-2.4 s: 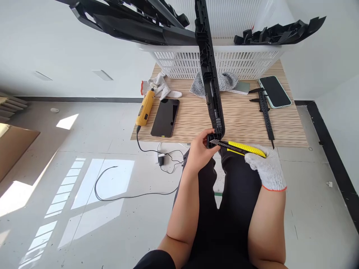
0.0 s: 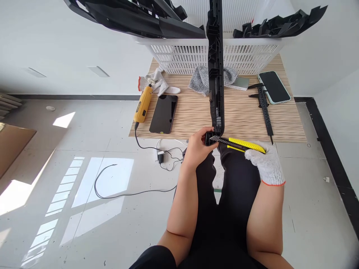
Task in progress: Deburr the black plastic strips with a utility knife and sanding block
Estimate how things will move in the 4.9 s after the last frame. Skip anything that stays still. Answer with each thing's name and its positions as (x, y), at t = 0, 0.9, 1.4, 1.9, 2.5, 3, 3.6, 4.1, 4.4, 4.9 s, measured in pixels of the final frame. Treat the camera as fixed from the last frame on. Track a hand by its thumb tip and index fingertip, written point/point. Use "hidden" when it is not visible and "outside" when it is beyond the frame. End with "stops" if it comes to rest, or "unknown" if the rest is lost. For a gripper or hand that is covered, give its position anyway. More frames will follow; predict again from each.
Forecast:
long black plastic strip: (216, 67) (216, 68) (216, 68) (216, 68) (216, 68) (217, 68) (216, 69) (207, 85) stops
yellow and black utility knife: (238, 144) (243, 137) (239, 145) (239, 141) (242, 141) (242, 142) (257, 133) (256, 133) (246, 145) (243, 141)
left hand: (218, 142)/(217, 131) (220, 140)/(217, 131) (220, 141)/(217, 131) (221, 141)/(217, 131) (220, 141)/(216, 131) (220, 141)/(216, 131) (216, 134)/(209, 125) (220, 133)/(215, 132) (209, 129)/(214, 133) (207, 124)/(213, 133)
right hand: (243, 150)/(244, 148) (247, 146)/(247, 144) (245, 149)/(245, 147) (245, 148)/(245, 145) (244, 149)/(243, 145) (244, 150)/(244, 146) (260, 144)/(260, 146) (259, 144)/(260, 146) (250, 152)/(249, 146) (245, 148)/(246, 143)

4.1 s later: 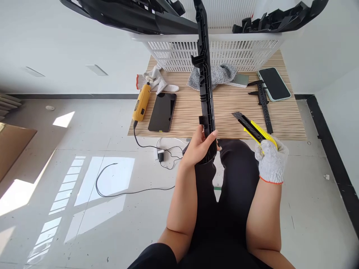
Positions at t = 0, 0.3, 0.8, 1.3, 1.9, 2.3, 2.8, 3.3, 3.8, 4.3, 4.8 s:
yellow and black utility knife: (255, 131) (245, 143) (242, 139) (238, 142) (243, 136) (243, 137) (238, 142) (235, 143) (234, 143) (247, 137) (240, 137)
left hand: (219, 131)/(215, 130) (208, 127)/(213, 131) (206, 122)/(212, 131) (205, 120)/(210, 130) unknown
right hand: (259, 142)/(260, 144) (250, 150)/(248, 144) (245, 146)/(245, 141) (242, 146)/(243, 143) (243, 145)/(243, 144) (244, 147)/(243, 144) (242, 148)/(242, 143) (241, 147)/(242, 144) (241, 147)/(241, 142) (247, 146)/(247, 143) (241, 146)/(242, 145)

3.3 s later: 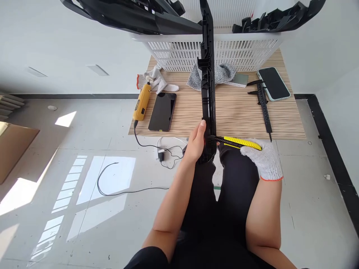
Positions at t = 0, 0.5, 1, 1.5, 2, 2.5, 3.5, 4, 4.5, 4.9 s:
yellow and black utility knife: (234, 142) (233, 141) (246, 136) (239, 136) (234, 143) (235, 140) (237, 138) (237, 139) (236, 142) (237, 137)
left hand: (205, 118)/(212, 133) (206, 119)/(212, 133) (204, 124)/(208, 138) (206, 125)/(206, 139) stops

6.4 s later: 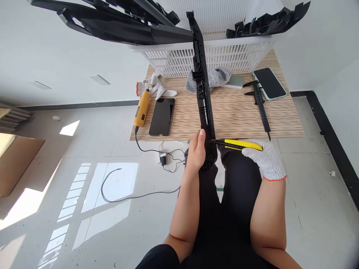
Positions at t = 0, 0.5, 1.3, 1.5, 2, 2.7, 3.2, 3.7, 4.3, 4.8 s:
long black plastic strip: (203, 91) (203, 92) (205, 75) (204, 76) (203, 79) (203, 77) stops
yellow and black utility knife: (236, 144) (235, 143) (255, 101) (244, 112) (236, 114) (233, 118) (233, 114) (232, 119) (237, 113) (237, 115)
left hand: (203, 129)/(206, 143) (202, 129)/(210, 138) (214, 97)/(212, 109) (203, 96)/(211, 115) (200, 103)/(208, 112) (201, 104)/(208, 116) (201, 105)/(207, 119) (200, 104)/(208, 116) stops
right hand: (240, 147)/(241, 143) (240, 147)/(241, 144) (258, 109)/(259, 113) (250, 120)/(249, 120) (240, 119)/(241, 117) (238, 122)/(240, 119) (237, 122)/(238, 120) (237, 124)/(239, 122) (239, 121)/(240, 120) (240, 121)/(241, 120)

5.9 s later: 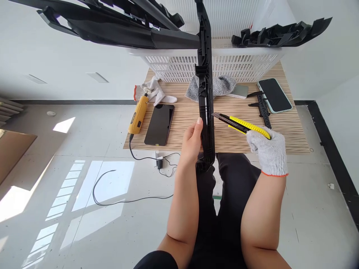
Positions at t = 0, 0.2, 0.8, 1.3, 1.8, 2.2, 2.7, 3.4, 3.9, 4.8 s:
long black plastic strip: (205, 88) (205, 88) (206, 88) (205, 89) (206, 101) (209, 115) (199, 131) (199, 130) (203, 131) (203, 131)
yellow and black utility knife: (242, 126) (239, 126) (237, 136) (234, 136) (247, 124) (249, 122) (247, 125) (237, 132) (235, 139) (235, 138)
left hand: (201, 117)/(210, 128) (201, 117)/(210, 128) (201, 117)/(210, 126) (201, 117)/(209, 125) (209, 122)/(210, 122) (216, 129)/(217, 126) (203, 120)/(202, 120) (189, 115)/(197, 116) (196, 117)/(201, 120) (198, 117)/(202, 121)
right hand: (244, 135)/(245, 135) (243, 136)/(244, 136) (242, 139)/(243, 136) (241, 138)/(243, 136) (252, 131)/(255, 135) (256, 129)/(258, 133) (254, 132)/(255, 134) (241, 139)/(240, 134) stops

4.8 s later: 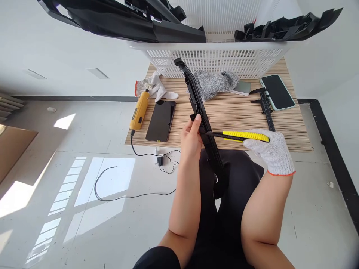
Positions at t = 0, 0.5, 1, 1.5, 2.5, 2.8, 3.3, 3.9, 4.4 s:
yellow and black utility knife: (237, 135) (232, 140) (234, 134) (237, 129) (233, 136) (232, 139) (233, 135) (234, 138) (231, 141)
right hand: (242, 138)/(243, 133) (238, 140)/(239, 136) (238, 138)/(240, 135) (240, 138)/(242, 134) (237, 140)/(238, 136) (238, 140)/(239, 135) (238, 140)/(239, 134) (239, 140)/(240, 134) (236, 141)/(237, 136)

